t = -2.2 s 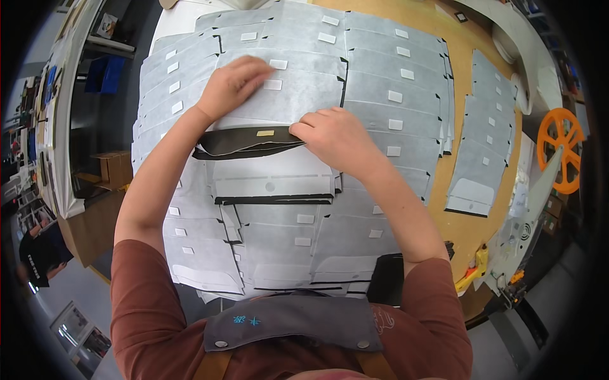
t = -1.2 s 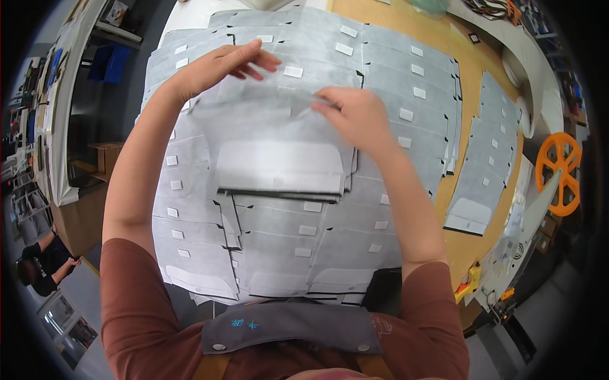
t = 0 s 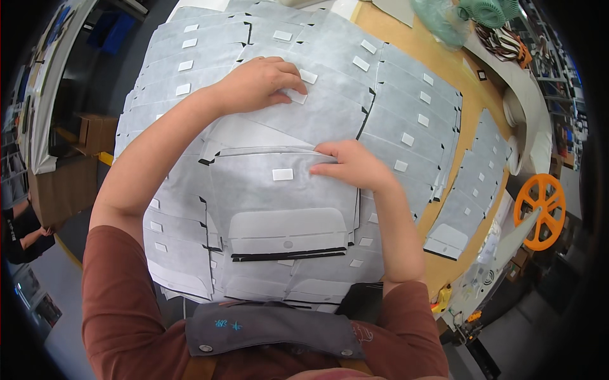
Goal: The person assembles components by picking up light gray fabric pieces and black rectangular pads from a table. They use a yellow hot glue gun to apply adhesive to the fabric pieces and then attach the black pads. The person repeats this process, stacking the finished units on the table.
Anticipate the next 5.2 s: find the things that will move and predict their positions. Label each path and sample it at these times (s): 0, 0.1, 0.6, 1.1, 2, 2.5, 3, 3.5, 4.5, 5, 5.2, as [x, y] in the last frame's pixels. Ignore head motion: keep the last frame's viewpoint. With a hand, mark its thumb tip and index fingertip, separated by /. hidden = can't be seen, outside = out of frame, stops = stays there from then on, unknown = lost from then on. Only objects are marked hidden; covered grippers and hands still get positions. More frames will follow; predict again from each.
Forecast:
bunch of gray-and-black fabric pieces: [284, 202] [283, 203] [284, 202] [283, 203] [275, 264] [271, 325] outside outside [287, 349] [286, 289] [288, 299]
light gray fabric piece with white tab: [290, 121] [290, 121] [290, 121] [290, 121] [279, 140] [288, 225] [307, 327] [332, 350] [283, 314] [288, 273] [288, 291]
left hand: [284, 101]/[299, 93] [283, 101]/[299, 93] [281, 102]/[304, 95] [273, 76]/[279, 61] [271, 110]/[268, 101] [236, 225]/[253, 209] [269, 352]/[279, 331] [282, 378]/[298, 362] [287, 281]/[294, 267] [289, 238]/[297, 211] [260, 273]/[263, 246]
right hand: [312, 171]/[314, 160] [312, 172]/[314, 161] [312, 170]/[311, 157] [312, 170]/[313, 157] [302, 286]/[292, 282] [290, 349]/[289, 350] outside/[312, 367] outside/[313, 379] [312, 319]/[316, 306] [314, 263]/[319, 256] [315, 293]/[313, 283]

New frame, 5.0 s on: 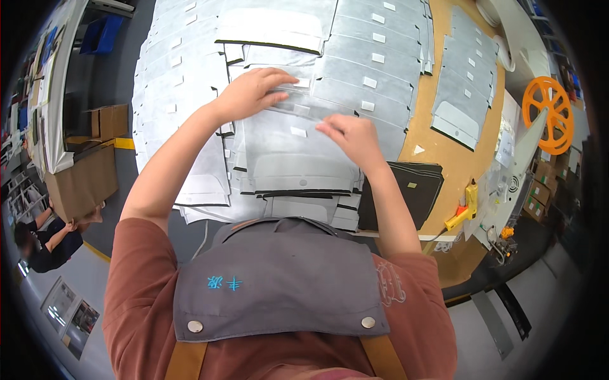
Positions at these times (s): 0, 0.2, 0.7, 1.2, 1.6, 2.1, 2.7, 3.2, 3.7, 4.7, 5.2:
bunch of gray-and-black fabric pieces: [300, 166] [299, 164] [295, 142] [296, 141] [296, 142] [291, 175] [341, 259] [376, 259] [413, 210] [393, 200] [393, 200]
light gray fabric piece with white tab: [300, 152] [299, 160] [295, 140] [296, 138] [297, 136] hidden hidden hidden hidden hidden hidden
left hand: [289, 98]/[294, 79] [269, 141]/[270, 121] [272, 108]/[273, 95] [269, 104]/[282, 89] [262, 106]/[278, 98] [254, 171]/[275, 168] [276, 168]/[285, 180] [362, 211]/[359, 225] [399, 174]/[407, 158] [278, 66]/[284, 61] outside
right hand: [321, 129]/[325, 126] [322, 139]/[321, 138] [322, 109]/[336, 102] [321, 115]/[334, 102] [328, 113]/[336, 95] [317, 170]/[304, 148] [363, 257]/[360, 247] [415, 277]/[413, 270] [412, 236]/[416, 225] [349, 176]/[357, 159] [331, 147]/[336, 127]

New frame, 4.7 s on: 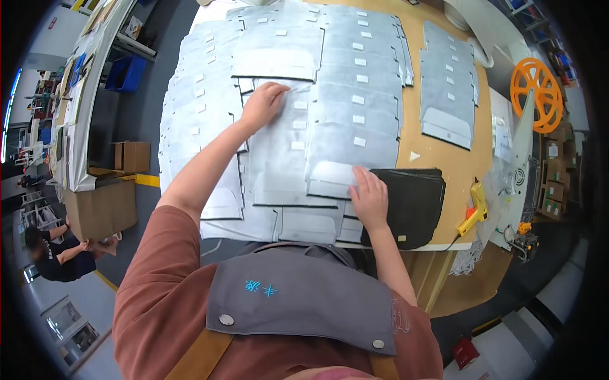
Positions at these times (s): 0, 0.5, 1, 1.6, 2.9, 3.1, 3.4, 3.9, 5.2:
light gray fabric piece with white tab: [278, 50] [278, 50] [278, 50] [281, 53] [279, 121] [273, 158] [273, 207] [263, 217] hidden
left hand: [282, 95]/[286, 91] [278, 39]/[288, 34] [278, 41]/[282, 38] [273, 46]/[282, 39] [240, 130]/[251, 117] [232, 158]/[246, 139] [225, 179]/[253, 155] [238, 189]/[252, 185] [187, 195]/[191, 189]
right hand: [352, 187]/[356, 169] [333, 163]/[335, 143] [302, 42]/[300, 36] [293, 39]/[298, 33] [266, 87]/[279, 89] [257, 120]/[270, 114] [249, 153]/[260, 144] [250, 173]/[265, 166] [237, 205]/[232, 203]

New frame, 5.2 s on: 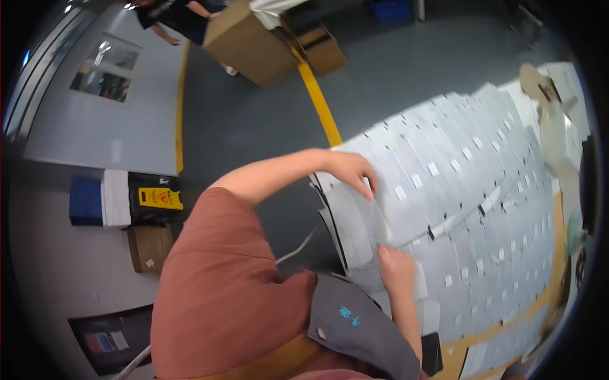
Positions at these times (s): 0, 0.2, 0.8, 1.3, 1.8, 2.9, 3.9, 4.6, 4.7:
bunch of gray-and-black fabric pieces: [360, 228] [348, 222] [351, 224] [371, 212] [375, 207] [377, 207] [390, 199] stops
left hand: [370, 197]/[374, 191] [384, 180]/[395, 176] [388, 189]/[401, 195] [377, 182]/[381, 178] [385, 171]/[396, 164] [399, 175]/[415, 180] [421, 165]/[432, 171] stops
right hand: [380, 248]/[379, 242] [376, 261]/[372, 251] [375, 256]/[375, 251] [397, 224]/[401, 224] [406, 213]/[420, 211] [407, 212]/[413, 211] [419, 201]/[425, 199] stops

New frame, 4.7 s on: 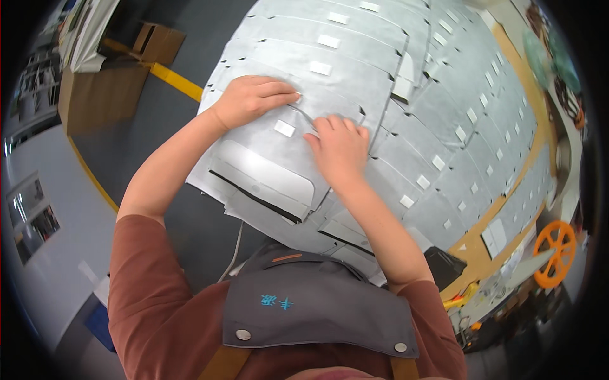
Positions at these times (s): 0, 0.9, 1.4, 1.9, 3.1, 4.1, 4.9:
bunch of gray-and-black fabric pieces: [268, 163] [272, 165] [270, 164] [278, 157] [303, 202] [340, 292] [434, 330]
light gray fabric piece with white tab: [303, 101] [303, 101] [303, 101] [303, 101] [286, 122] [452, 265] [485, 241]
left hand: [277, 101]/[296, 96] [284, 100]/[300, 96] [276, 103]/[298, 95] [276, 101]/[294, 95] [242, 187]/[252, 185] [304, 281]/[316, 288] [433, 335]/[438, 331]
right hand: [308, 138]/[316, 129] [313, 139]/[322, 130] [311, 139]/[319, 130] [304, 138]/[312, 132] [314, 104]/[327, 103] [478, 262]/[485, 244] [486, 275]/[477, 251]

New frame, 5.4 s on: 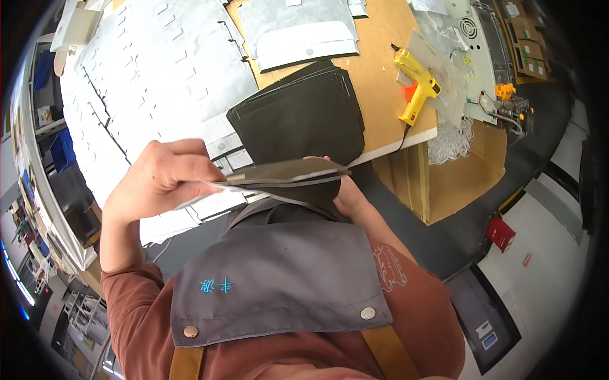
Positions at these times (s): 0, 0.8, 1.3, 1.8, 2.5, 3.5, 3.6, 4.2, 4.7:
bunch of gray-and-black fabric pieces: [276, 180] [293, 121] [297, 127] stops
yellow hot glue gun: [418, 83] [418, 83] [419, 84] [451, 83] outside outside stops
left hand: [216, 193]/[217, 180] [284, 178]/[297, 166] [292, 102]/[298, 91] [287, 13]/[297, 2] [290, 13]/[294, 6] [284, 20]/[295, 6] stops
right hand: [329, 153]/[306, 159] [340, 139]/[341, 130] [403, 115]/[418, 121] [427, 126]/[434, 118] [412, 43]/[392, 15] [363, 24]/[354, 12] [363, 24]/[353, 12] stops

